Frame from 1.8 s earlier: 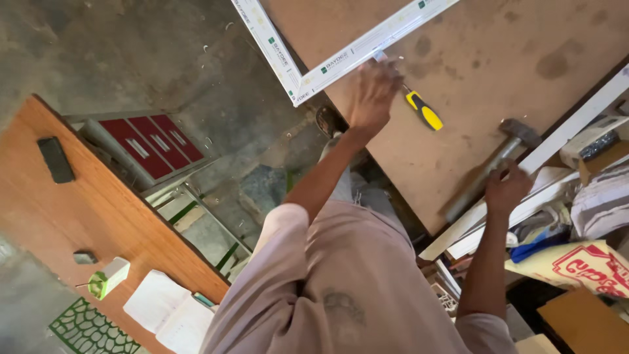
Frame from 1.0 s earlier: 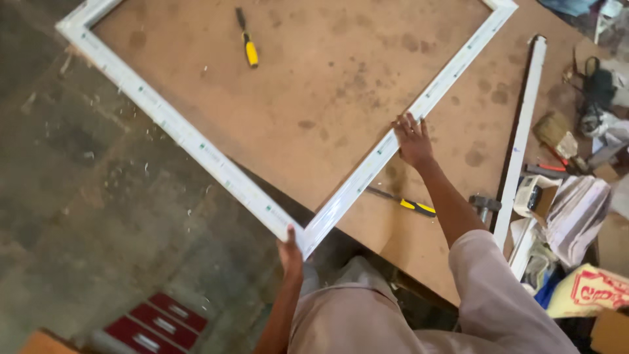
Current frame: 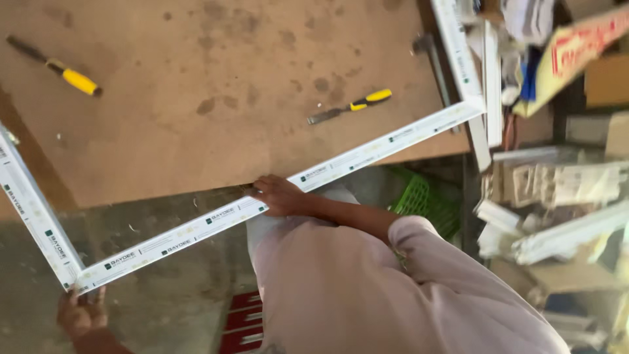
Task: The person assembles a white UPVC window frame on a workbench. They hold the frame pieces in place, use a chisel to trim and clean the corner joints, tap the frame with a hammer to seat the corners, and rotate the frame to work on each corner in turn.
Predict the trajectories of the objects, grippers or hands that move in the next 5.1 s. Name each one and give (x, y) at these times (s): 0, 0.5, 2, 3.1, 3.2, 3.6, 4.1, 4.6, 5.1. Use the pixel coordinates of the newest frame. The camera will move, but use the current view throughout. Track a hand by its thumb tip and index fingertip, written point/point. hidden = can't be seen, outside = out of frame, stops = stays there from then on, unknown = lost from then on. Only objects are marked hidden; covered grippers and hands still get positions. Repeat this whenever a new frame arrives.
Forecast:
white UPVC window frame: (314, 177) (256, 176) (229, 169) (216, 171) (214, 170) (186, 174) (81, 182) outside outside
chisel with yellow and black handle: (59, 69) (59, 69) (59, 69) (59, 69) (59, 69) (59, 69) (63, 65) (78, 130) (58, 142)
left hand: (64, 283)/(84, 286) outside (91, 171)/(36, 186) (84, 168)/(24, 183) (84, 166)/(23, 181) (40, 177)/outside outside outside outside
right hand: (265, 214)/(250, 195) (181, 197)/(167, 180) (302, 161)/(313, 123) (298, 164)/(306, 124) (300, 163)/(305, 123) (298, 166)/(309, 123) (80, 101)/(70, 63) (88, 115)/(67, 110) (60, 121)/(43, 123)

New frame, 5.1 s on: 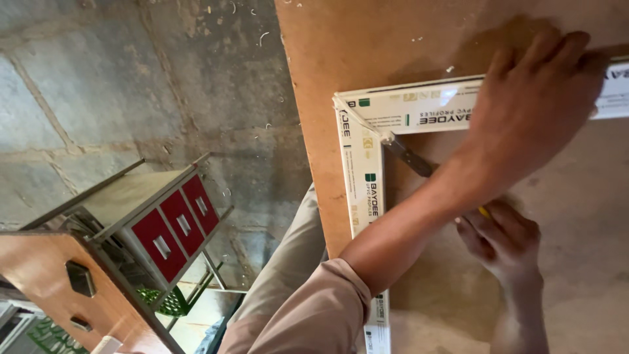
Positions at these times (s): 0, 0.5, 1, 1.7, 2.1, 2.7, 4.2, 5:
white UPVC window frame: (413, 108) (411, 109) (411, 109) (413, 110) (413, 113) (407, 119) (409, 128) (410, 123)
chisel with yellow and black handle: (428, 170) (417, 169) (420, 177) (421, 184) (397, 166) (423, 188) (430, 198) (431, 198)
left hand: (585, 82)/(593, 62) (576, 91)/(582, 66) (580, 95)/(584, 76) (579, 101)/(583, 79) (572, 113)/(576, 66) (568, 112)/(574, 84) (568, 132)/(573, 100) (584, 121)/(579, 97)
right hand: (464, 219)/(467, 209) (456, 221)/(461, 214) (464, 235)/(469, 222) (456, 228)/(464, 231) (430, 208)/(436, 193) (467, 238)/(474, 231) (472, 245)/(478, 246) (466, 243)/(471, 240)

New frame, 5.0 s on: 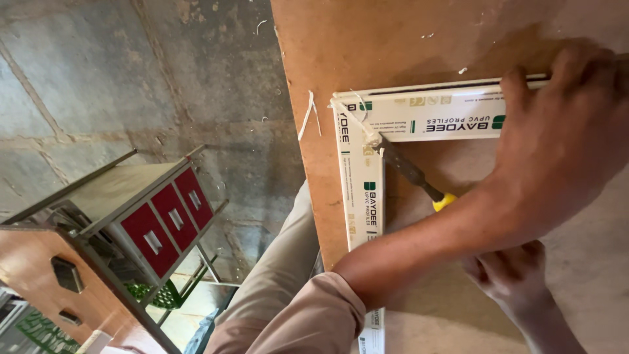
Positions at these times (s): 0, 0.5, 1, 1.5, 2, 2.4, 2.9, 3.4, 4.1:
white UPVC window frame: (418, 113) (415, 118) (421, 121) (424, 120) (420, 129) (425, 127) (421, 124) (424, 121) (419, 122)
chisel with yellow and black handle: (434, 195) (402, 167) (432, 198) (432, 193) (441, 202) (438, 202) (431, 191) (398, 157) (424, 189)
left hand: (613, 116)/(609, 89) (594, 107)/(605, 68) (591, 128)/(606, 86) (601, 121)/(598, 95) (581, 143)/(591, 102) (588, 139)/(596, 97) (602, 127)/(596, 73) (590, 112)/(595, 62) (582, 126)/(583, 78)
right hand: (469, 243)/(474, 240) (433, 202)/(435, 195) (466, 244)/(476, 244) (466, 244)/(472, 237) (478, 249)/(480, 245) (474, 251)/(482, 249) (467, 253)/(474, 230) (417, 196)/(421, 179) (463, 239)/(471, 241)

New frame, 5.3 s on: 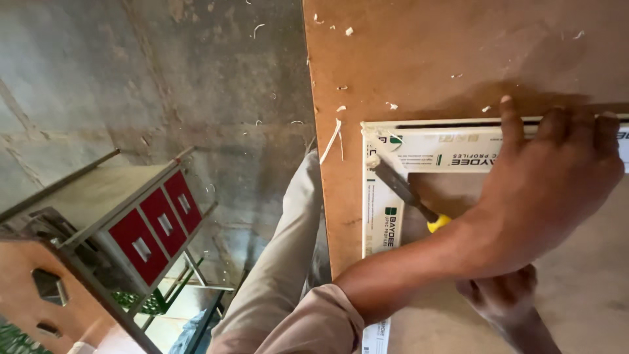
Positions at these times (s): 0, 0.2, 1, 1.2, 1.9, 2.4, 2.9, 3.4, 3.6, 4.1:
white UPVC window frame: (437, 148) (442, 145) (438, 143) (431, 142) (455, 149) (461, 154) (455, 163) stops
chisel with yellow and black handle: (430, 216) (433, 205) (429, 200) (395, 162) (504, 230) (510, 235) (514, 241) (510, 238) stops
left hand: (585, 162)/(584, 124) (589, 162)/(589, 123) (578, 158)/(582, 118) (568, 140)/(581, 115) (368, 133)/(356, 125) (368, 119)/(380, 109) (394, 158)/(384, 149) (289, 86)/(276, 68) (354, 157)/(351, 138) (342, 130)/(349, 128)
right hand: (458, 260)/(468, 252) (461, 260)/(476, 250) (450, 246)/(451, 227) (421, 209)/(423, 198) (495, 257)/(516, 240) (499, 262)/(519, 243) (503, 264)/(517, 243) (496, 258)/(513, 242) stops

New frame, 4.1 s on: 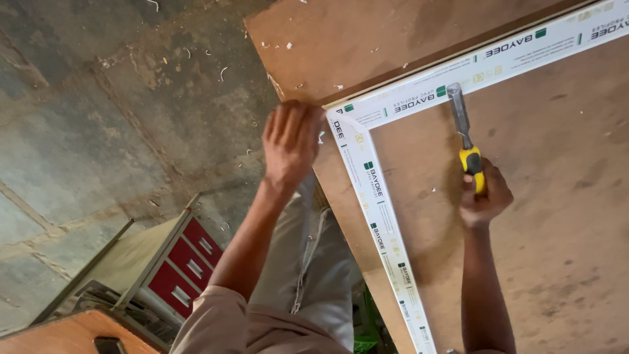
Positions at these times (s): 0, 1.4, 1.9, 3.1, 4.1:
white UPVC window frame: (403, 100) (403, 100) (403, 100) (407, 303) (436, 298)
chisel with yellow and black handle: (468, 149) (494, 207) (501, 233) stops
left hand: (311, 110)/(314, 105) (302, 147)/(290, 106) (279, 184)/(270, 178) (379, 103)/(328, 63) (463, 249)/(453, 214)
right hand: (466, 172)/(478, 158) (474, 220)/(489, 217) outside outside outside

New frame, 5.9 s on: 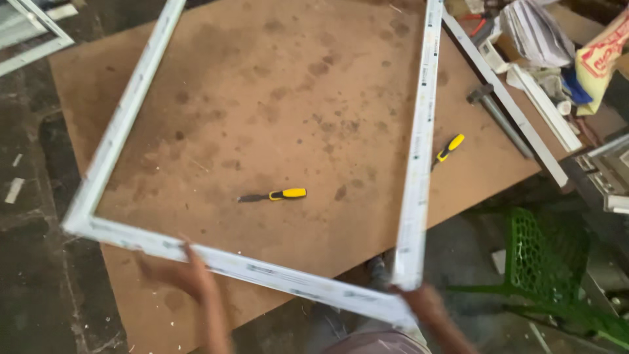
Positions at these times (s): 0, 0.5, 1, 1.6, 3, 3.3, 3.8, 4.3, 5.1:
white UPVC window frame: (415, 177) (366, 221) (359, 249) (342, 234) (357, 225) (364, 232) (371, 232) (357, 228) (373, 225)
chisel with yellow and black handle: (445, 152) (445, 152) (445, 152) (445, 152) (445, 152) (445, 152) (445, 152) (445, 152) (430, 164)
left hand: (185, 232)/(147, 250) (202, 345)/(207, 352) (152, 334)/(146, 342) (154, 288)/(146, 287) (292, 251)/(275, 241) (306, 258)/(290, 250) (315, 253)/(282, 256) (416, 188)/(392, 197) (467, 174)/(453, 170)
right hand: (393, 288)/(408, 298) (382, 191)/(367, 190) (382, 223)/(375, 220) (389, 221)/(395, 227) (497, 209)/(498, 211) (485, 162)/(483, 164) (477, 162)/(473, 165) (469, 139)/(467, 129) (426, 160)/(414, 152)

